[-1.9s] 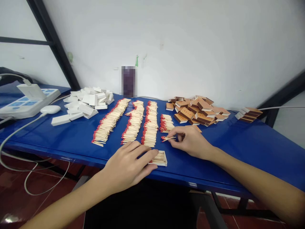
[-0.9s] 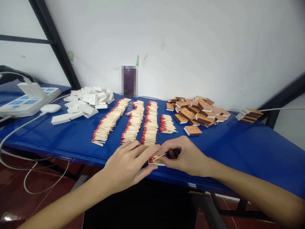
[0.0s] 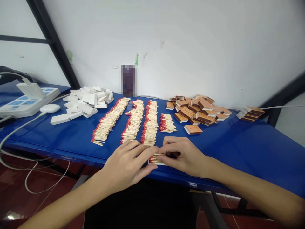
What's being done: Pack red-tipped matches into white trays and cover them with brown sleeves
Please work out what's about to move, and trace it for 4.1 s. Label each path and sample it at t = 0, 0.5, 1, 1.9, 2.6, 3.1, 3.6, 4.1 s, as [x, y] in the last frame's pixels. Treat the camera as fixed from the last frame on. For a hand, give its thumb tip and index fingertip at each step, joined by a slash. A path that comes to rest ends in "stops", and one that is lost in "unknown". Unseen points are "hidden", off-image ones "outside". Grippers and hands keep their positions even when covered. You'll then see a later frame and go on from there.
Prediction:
small bunch of red-tipped matches: [160, 155] [162, 146] [160, 149] [157, 156] [157, 156] hidden hidden hidden
left hand: [155, 164]/[157, 152] [155, 164]/[158, 149] [155, 165]/[156, 156] [155, 164]/[155, 156] [154, 164]/[155, 157] [154, 165]/[157, 157] [155, 164]/[153, 157] [155, 164]/[154, 155]
right hand: [157, 157]/[156, 160] [163, 148]/[163, 152] [162, 152]/[163, 156] [163, 159]/[160, 161] [165, 159]/[161, 160] [166, 160]/[163, 162] [168, 165]/[158, 165] [166, 164]/[156, 162]

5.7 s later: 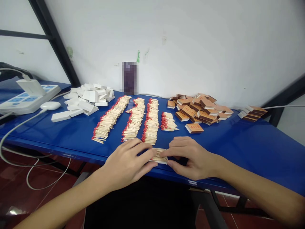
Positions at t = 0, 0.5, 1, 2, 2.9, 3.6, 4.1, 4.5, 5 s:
right hand: [169, 162]/[161, 161] [168, 161]/[161, 162] [169, 162]/[163, 164] [167, 161]/[164, 164] [172, 139]/[167, 138] [178, 131]/[178, 129] [179, 130]/[180, 134] [176, 138]/[176, 140] [173, 138]/[172, 139]

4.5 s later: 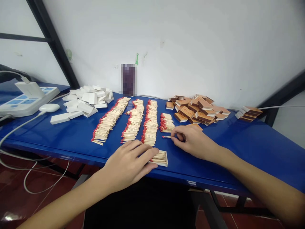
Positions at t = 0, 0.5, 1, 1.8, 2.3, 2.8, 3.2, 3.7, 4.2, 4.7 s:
right hand: [175, 138]/[175, 141] [172, 138]/[171, 140] [170, 135]/[170, 138] [169, 137]/[164, 134] [170, 136]/[166, 135] [168, 137]/[165, 135] [169, 137]/[166, 138] [173, 134]/[170, 137] [173, 133]/[170, 136] [172, 132]/[171, 134]

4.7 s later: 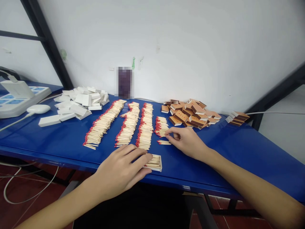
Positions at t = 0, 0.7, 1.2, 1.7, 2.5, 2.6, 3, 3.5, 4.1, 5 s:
right hand: [167, 135]/[166, 137] [168, 138]/[169, 141] [167, 139]/[168, 142] [166, 141]/[163, 143] [167, 142]/[161, 143] [166, 142]/[161, 140] [166, 141]/[165, 142] [164, 142]/[163, 141] [163, 144]/[164, 146] [163, 143]/[160, 145]

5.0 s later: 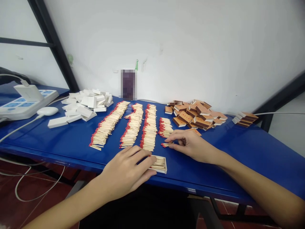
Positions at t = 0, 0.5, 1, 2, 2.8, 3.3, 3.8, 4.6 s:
small bunch of red-tipped matches: [168, 145] [168, 145] [169, 145] [171, 144] [172, 144] [172, 144] [165, 153] [158, 161]
right hand: [167, 144]/[164, 146] [168, 144]/[166, 147] [168, 144]/[164, 147] [171, 145]/[167, 146] [173, 145]/[169, 147] [174, 147]/[171, 147] [167, 156]/[163, 154] [157, 163]/[155, 164]

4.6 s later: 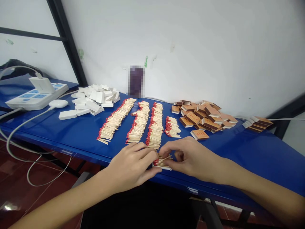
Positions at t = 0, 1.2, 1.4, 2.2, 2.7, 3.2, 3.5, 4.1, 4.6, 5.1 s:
brown matchbox sleeve: [200, 135] [200, 135] [200, 135] [200, 135] [200, 135] [200, 135] [200, 135] [199, 134] [197, 145] [177, 161]
left hand: [161, 168]/[156, 162] [161, 168]/[159, 160] [160, 167]/[158, 163] [161, 168]/[158, 161] [160, 167]/[156, 163] [161, 168]/[160, 160] [161, 167]/[159, 161] [161, 167]/[163, 154] [160, 167]/[163, 153] [159, 166]/[160, 149]
right hand: [163, 160]/[160, 161] [164, 163]/[162, 155] [165, 160]/[164, 153] [166, 160]/[162, 157] [162, 158]/[160, 155] [161, 162]/[160, 156] [161, 159]/[160, 156] [195, 134]/[186, 131] [201, 150]/[192, 141] [180, 170]/[180, 158]

